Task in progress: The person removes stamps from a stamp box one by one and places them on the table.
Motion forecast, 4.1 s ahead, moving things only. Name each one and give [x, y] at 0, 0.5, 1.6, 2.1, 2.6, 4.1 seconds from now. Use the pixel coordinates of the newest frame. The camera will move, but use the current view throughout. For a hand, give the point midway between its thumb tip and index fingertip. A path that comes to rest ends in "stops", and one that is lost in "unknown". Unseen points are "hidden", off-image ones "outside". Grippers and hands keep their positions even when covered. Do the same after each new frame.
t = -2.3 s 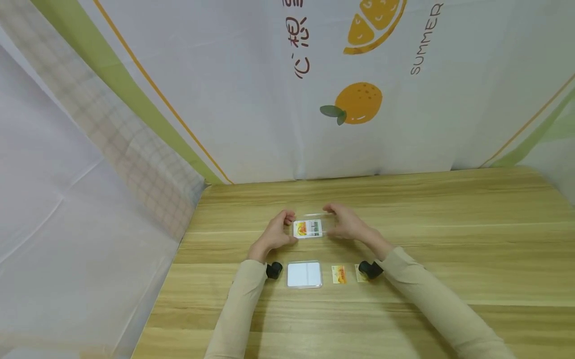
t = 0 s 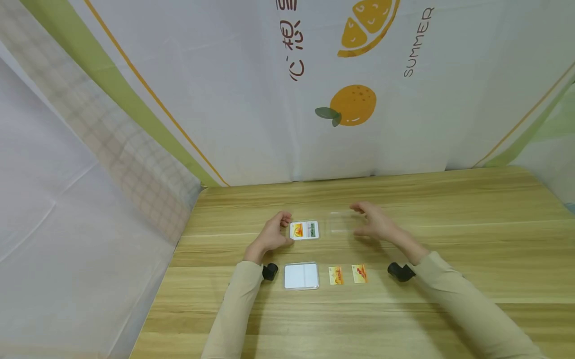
clear plastic box lid: [344, 223] [351, 223] [368, 226] [376, 227] [379, 227] [381, 227]
right hand: [348, 220] [356, 220] [378, 221] [384, 222] stops

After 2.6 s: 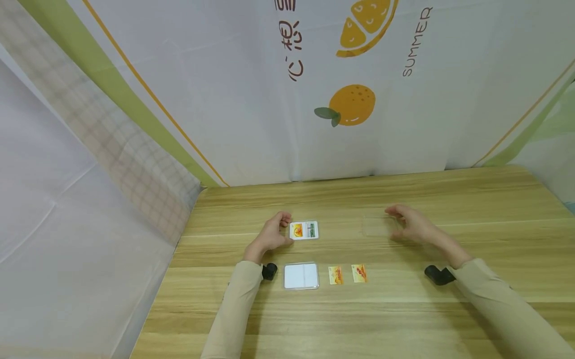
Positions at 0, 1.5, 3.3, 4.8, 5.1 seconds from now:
right hand: [385, 223] [385, 223] [360, 217] [342, 217] [339, 218]

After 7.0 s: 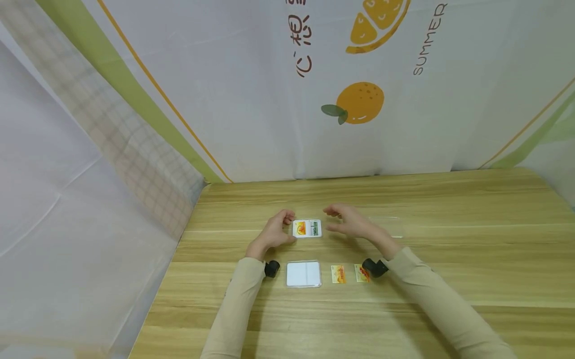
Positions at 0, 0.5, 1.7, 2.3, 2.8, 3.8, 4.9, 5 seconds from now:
right hand: [321, 219] [317, 221] [313, 221] [309, 222] [309, 223] [310, 223] [312, 218] [312, 217]

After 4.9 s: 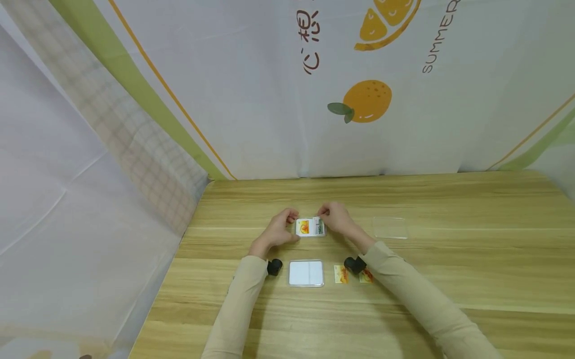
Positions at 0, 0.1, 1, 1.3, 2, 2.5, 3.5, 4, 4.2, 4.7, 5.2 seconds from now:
white and green stamp: [319, 226] [319, 226] [325, 224] [329, 224] [336, 223] [340, 222] [349, 219] [353, 219] [355, 220] [358, 221] [360, 225]
right hand: [316, 217] [316, 216] [323, 214] [327, 215] [334, 214] [338, 213] [348, 211] [352, 211] [353, 211] [355, 212] [357, 216]

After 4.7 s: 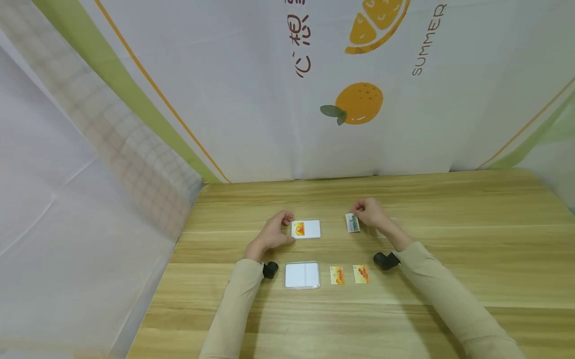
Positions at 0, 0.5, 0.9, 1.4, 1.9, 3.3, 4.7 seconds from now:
right hand: [350, 213] [351, 217] [353, 219] [354, 219] [346, 217] [332, 218] [320, 218]

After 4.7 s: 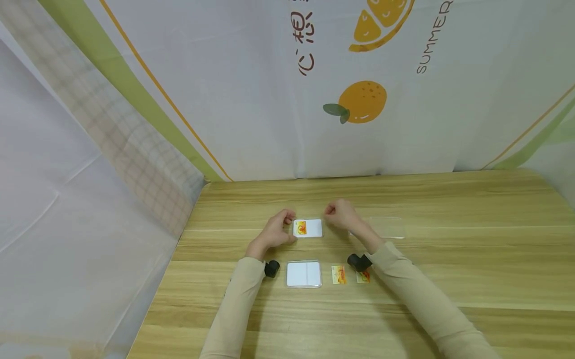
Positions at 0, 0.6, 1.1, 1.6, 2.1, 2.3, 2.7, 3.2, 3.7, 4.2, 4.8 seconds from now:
right hand: [322, 217] [317, 219] [310, 221] [304, 222] [299, 223] [298, 224] [298, 226] [300, 225] [300, 225] stops

